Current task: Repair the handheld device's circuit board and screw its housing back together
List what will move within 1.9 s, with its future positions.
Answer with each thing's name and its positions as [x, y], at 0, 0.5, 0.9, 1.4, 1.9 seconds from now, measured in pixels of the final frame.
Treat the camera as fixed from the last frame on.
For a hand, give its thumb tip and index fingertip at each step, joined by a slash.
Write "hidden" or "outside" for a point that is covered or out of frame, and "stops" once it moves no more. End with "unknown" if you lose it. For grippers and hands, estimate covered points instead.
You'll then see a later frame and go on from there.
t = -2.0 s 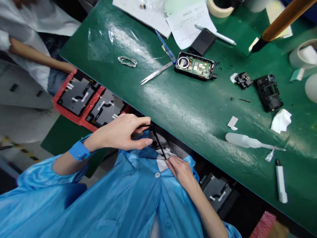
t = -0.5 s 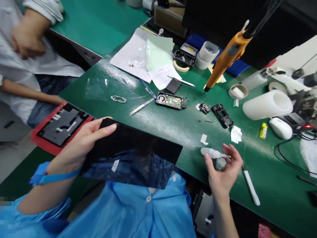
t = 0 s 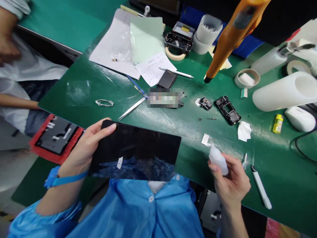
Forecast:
translucent squeeze bottle: [217, 159] [208, 161] [208, 162] stops
left hand: [124, 133]/[111, 128] [121, 132]/[106, 130] [118, 134]/[102, 131] stops
right hand: [208, 161]/[213, 153] [198, 155]/[199, 155] stops

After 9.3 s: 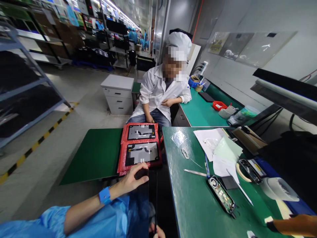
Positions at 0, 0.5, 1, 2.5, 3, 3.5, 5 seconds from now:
black tablet display panel: [141, 205] [137, 204] [133, 198] hidden hidden [124, 133] hidden
thin black plastic frame: [156, 202] [152, 197] [148, 193] hidden hidden [177, 171] [161, 148]
left hand: [148, 176]/[147, 172] [145, 170]/[142, 171] [138, 159]/[134, 162] unknown

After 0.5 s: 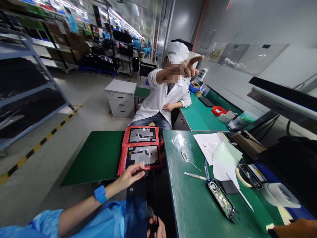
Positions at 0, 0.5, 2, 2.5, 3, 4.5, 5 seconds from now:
black tablet display panel: [137, 205] [133, 200] hidden hidden [126, 135] hidden hidden
thin black plastic frame: [152, 199] [148, 195] hidden hidden [177, 174] [162, 150] [186, 138]
left hand: [145, 172]/[143, 173] [139, 160]/[135, 164] unknown

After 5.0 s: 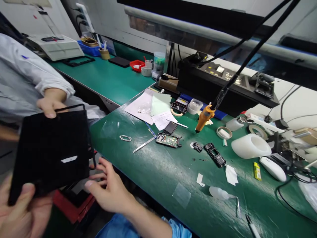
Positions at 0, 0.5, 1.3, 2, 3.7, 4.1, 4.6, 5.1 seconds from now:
thin black plastic frame: [101, 116] [112, 72] stops
translucent squeeze bottle: [219, 193] [219, 193] [210, 192] [222, 196] [266, 189] stops
clear plastic film square: [182, 195] [182, 195] [185, 178] [185, 180] [210, 208] [234, 194] [241, 191] [241, 191]
small white paper strip: [200, 179] [200, 179] [200, 179] [216, 183] [246, 178] stops
right hand: [67, 196]/[92, 158] [200, 210]/[200, 211] [204, 191]/[201, 186] [216, 194]/[213, 183] [261, 219]/[261, 215] [253, 224]/[252, 227] [277, 227]/[276, 229] [238, 212]/[242, 204]

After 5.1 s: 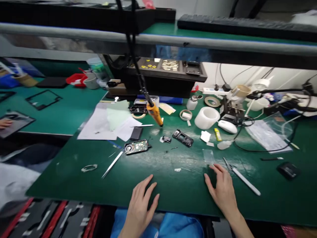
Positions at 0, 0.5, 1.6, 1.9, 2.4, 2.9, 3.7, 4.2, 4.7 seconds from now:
open handheld device with circuit board: [137, 147] [137, 147] [138, 147] [139, 160] [142, 168] [144, 166] [139, 170] [139, 171] [139, 174]
metal tweezers: [112, 165] [112, 165] [112, 165] [112, 165] [112, 165] [113, 158] [108, 179] [128, 170] [128, 171]
left hand: [152, 191]/[155, 183] [124, 189]/[127, 178] [136, 151]/[133, 142] [137, 164]/[131, 157] [141, 174]/[143, 159] [108, 164]/[111, 161] [114, 176]/[119, 176] [130, 172]/[130, 171] [128, 172]/[131, 168]
right hand: [205, 174]/[207, 166] [166, 178]/[165, 160] [141, 173]/[141, 176] [150, 160]/[149, 163] [150, 165]/[149, 159] [146, 174]/[144, 159] [141, 177]/[135, 163] [140, 162]/[137, 163] [138, 164]/[138, 166]

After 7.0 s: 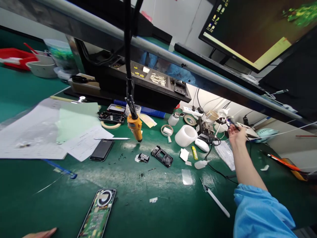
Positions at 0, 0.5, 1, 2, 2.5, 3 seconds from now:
black soldering iron: [233, 124] [246, 148] [133, 184] [109, 199] [110, 195] [109, 194]
right hand: [239, 119]/[234, 122] [258, 150]/[254, 151] [143, 216]/[133, 204] [106, 219]/[102, 211] [106, 219]/[103, 208] [106, 219]/[103, 208]

